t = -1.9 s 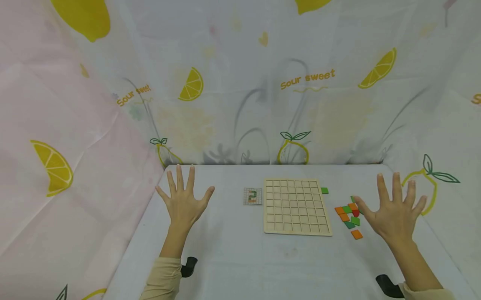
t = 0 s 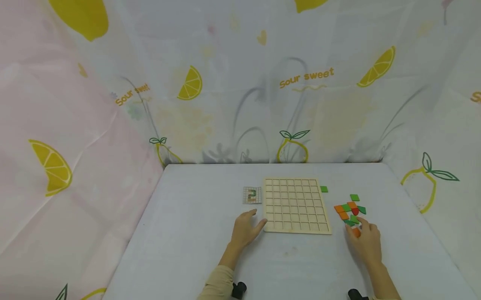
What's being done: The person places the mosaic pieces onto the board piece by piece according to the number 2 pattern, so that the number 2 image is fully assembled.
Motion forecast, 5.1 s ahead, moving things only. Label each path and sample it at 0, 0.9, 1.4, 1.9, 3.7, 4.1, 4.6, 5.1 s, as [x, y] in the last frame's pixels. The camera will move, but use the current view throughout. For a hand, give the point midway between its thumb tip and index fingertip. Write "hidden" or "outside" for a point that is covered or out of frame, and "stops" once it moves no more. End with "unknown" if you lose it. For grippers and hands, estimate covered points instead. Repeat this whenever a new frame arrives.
left hand: [257, 216] [266, 223] [263, 215] stops
right hand: [350, 225] [351, 231] [351, 231] [353, 231] [348, 231] [347, 226] [361, 211] [364, 210]

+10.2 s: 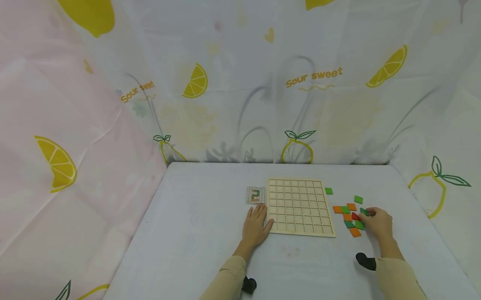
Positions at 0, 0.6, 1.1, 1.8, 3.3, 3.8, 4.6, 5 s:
dark green quarter-circle tile: [365, 212] [340, 196] [313, 190] [304, 190] stops
right hand: [362, 214] [337, 197] [309, 192] [300, 191] [346, 208] [357, 217] [357, 214] [358, 204]

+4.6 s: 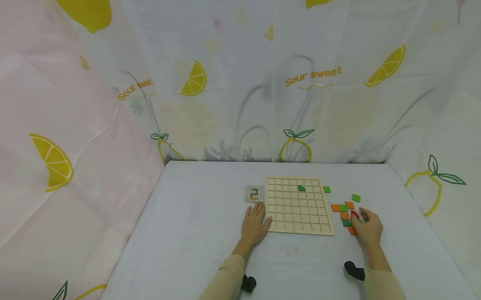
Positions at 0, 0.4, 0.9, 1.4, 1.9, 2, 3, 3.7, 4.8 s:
light green square tile: [356, 197] [356, 198] [356, 200] [353, 205] [355, 206] [355, 205] [326, 197] [304, 197] [303, 195]
right hand: [354, 213] [356, 202] [353, 201] [353, 205] [352, 207] [353, 207] [324, 200] [302, 199] [313, 197]

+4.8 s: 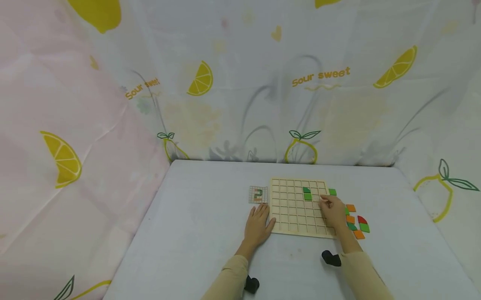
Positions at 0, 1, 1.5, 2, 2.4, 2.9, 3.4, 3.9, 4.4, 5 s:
right hand: [318, 199] [358, 222] [358, 221] [357, 222] [352, 211] [333, 196] stops

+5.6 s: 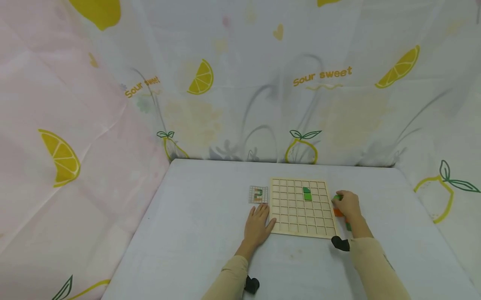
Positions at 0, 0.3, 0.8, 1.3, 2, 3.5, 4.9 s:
light green square tile: [337, 197] [338, 199] [338, 201] [323, 191] [299, 190] stops
right hand: [334, 198] [334, 200] [338, 204] [319, 192] [296, 190] [304, 187] [349, 208]

